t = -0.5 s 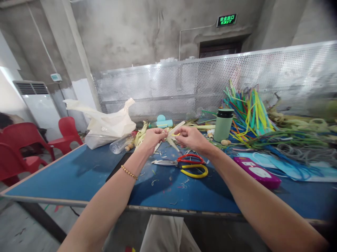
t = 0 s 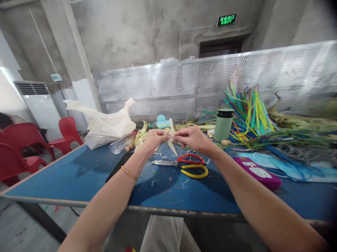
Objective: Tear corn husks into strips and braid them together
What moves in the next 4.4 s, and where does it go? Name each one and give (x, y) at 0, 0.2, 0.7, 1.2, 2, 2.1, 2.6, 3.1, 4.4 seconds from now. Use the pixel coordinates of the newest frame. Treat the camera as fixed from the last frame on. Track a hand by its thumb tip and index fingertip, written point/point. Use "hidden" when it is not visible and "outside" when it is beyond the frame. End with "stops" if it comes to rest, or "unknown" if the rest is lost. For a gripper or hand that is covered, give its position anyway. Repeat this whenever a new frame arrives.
left hand: (172, 138)/(170, 138) (174, 141)/(171, 141) (177, 142)/(173, 142) (178, 139)/(174, 136) (178, 138)/(175, 136) (179, 139)/(175, 136) (171, 137)/(168, 133) (171, 137)/(167, 134) (174, 137)/(170, 131)
right hand: (174, 138)/(172, 141) (173, 136)/(173, 138) (173, 137)/(174, 139) (175, 135)/(178, 138) (175, 133)/(179, 137) (175, 134)/(179, 137) (181, 137)/(177, 137) (184, 134)/(179, 135) (176, 133)/(178, 138)

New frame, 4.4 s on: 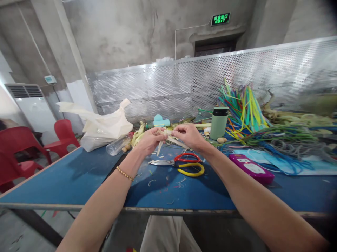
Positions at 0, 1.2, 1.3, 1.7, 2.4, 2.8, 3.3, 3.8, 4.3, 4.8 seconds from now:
pale braided corn husk strips: (167, 136) (168, 137) (168, 137) (168, 137) (168, 139) (168, 141) (170, 142) (171, 142) (170, 138) (171, 138)
left hand: (170, 136)/(166, 131) (172, 139)/(169, 132) (172, 139)/(170, 133) (173, 139)/(170, 133) (174, 142)/(170, 134) (174, 147)/(174, 138) (177, 149)/(171, 143) (178, 145)/(173, 143) (175, 140)/(172, 140) (173, 134)/(172, 140)
right hand: (172, 132)/(174, 137) (171, 136)/(173, 138) (171, 136)/(172, 137) (169, 135)/(173, 135) (173, 139)/(172, 138) (168, 141)/(171, 143) (170, 135)/(170, 136) (175, 124)/(174, 127) (171, 132)/(174, 136) (171, 132)/(174, 134)

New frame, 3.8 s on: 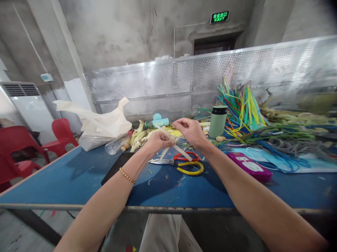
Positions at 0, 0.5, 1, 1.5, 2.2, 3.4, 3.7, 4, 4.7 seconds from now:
pale braided corn husk strips: (171, 141) (170, 137) (170, 137) (171, 137) (164, 134) stops
left hand: (178, 144)/(173, 142) (175, 139)/(172, 139) (173, 133)/(171, 139) (174, 135)/(172, 140) (169, 132)/(165, 135) (168, 133)/(163, 136) (168, 132)/(163, 134) (169, 132)/(167, 132) (170, 131)/(167, 133)
right hand: (174, 123)/(174, 126) (170, 131)/(173, 135) (170, 131)/(174, 133) (172, 130)/(175, 132) (176, 124)/(178, 128) (169, 139)/(172, 143) (168, 139)/(172, 144) (168, 129)/(172, 135) (169, 129)/(172, 136)

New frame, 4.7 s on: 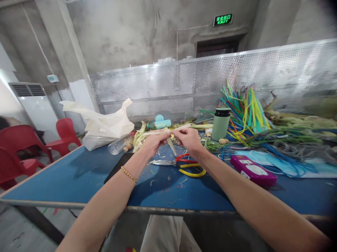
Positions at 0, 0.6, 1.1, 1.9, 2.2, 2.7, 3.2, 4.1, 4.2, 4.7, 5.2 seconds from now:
pale braided corn husk strips: (168, 134) (168, 134) (170, 141) (171, 141) (172, 143) (173, 143) (171, 143) stops
left hand: (173, 133)/(170, 135) (172, 132)/(168, 135) (177, 141)/(172, 144) (177, 143)/(168, 146) (178, 146)/(170, 148) (180, 147)/(168, 150) (177, 143)/(168, 148) (175, 144)/(169, 148) (175, 144)/(170, 149) (175, 141)/(170, 147) (176, 142)/(171, 146)
right hand: (171, 131)/(175, 138) (174, 129)/(176, 135) (182, 124)/(179, 124) (179, 126)/(178, 128) (170, 136)/(173, 138) (172, 136)/(172, 139) (173, 134)/(173, 143) (177, 145)/(176, 145) (176, 145)/(176, 145) (175, 140)/(174, 142) (172, 134)/(172, 136)

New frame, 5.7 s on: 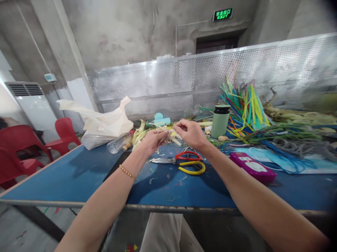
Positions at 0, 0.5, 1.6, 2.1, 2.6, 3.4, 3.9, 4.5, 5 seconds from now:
pale braided corn husk strips: (168, 136) (166, 133) (165, 134) (174, 140) (175, 140) (173, 142) (171, 139) stops
left hand: (171, 132)/(166, 136) (170, 131)/(167, 131) (168, 129)/(166, 130) (179, 143)/(177, 145) (178, 139)/(174, 145) (181, 148)/(177, 150) (177, 140)/(175, 145) (176, 140)/(170, 146) (176, 140)/(169, 145)
right hand: (173, 128)/(175, 132) (168, 136)/(173, 143) (167, 139)/(172, 146) (171, 136)/(173, 139) (172, 134)/(177, 138) (171, 135)/(171, 138) (173, 133)/(174, 143) (175, 143)/(175, 144) (174, 143)/(174, 143)

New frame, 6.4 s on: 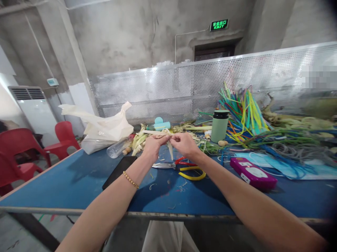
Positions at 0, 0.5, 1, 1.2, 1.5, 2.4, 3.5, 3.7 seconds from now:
right hand: (171, 141)/(174, 146) (170, 139)/(175, 146) (175, 130)/(175, 133) (172, 136)/(171, 138) (172, 137)/(172, 140) (170, 136)/(170, 138) (172, 133)/(174, 137) (172, 133)/(174, 137)

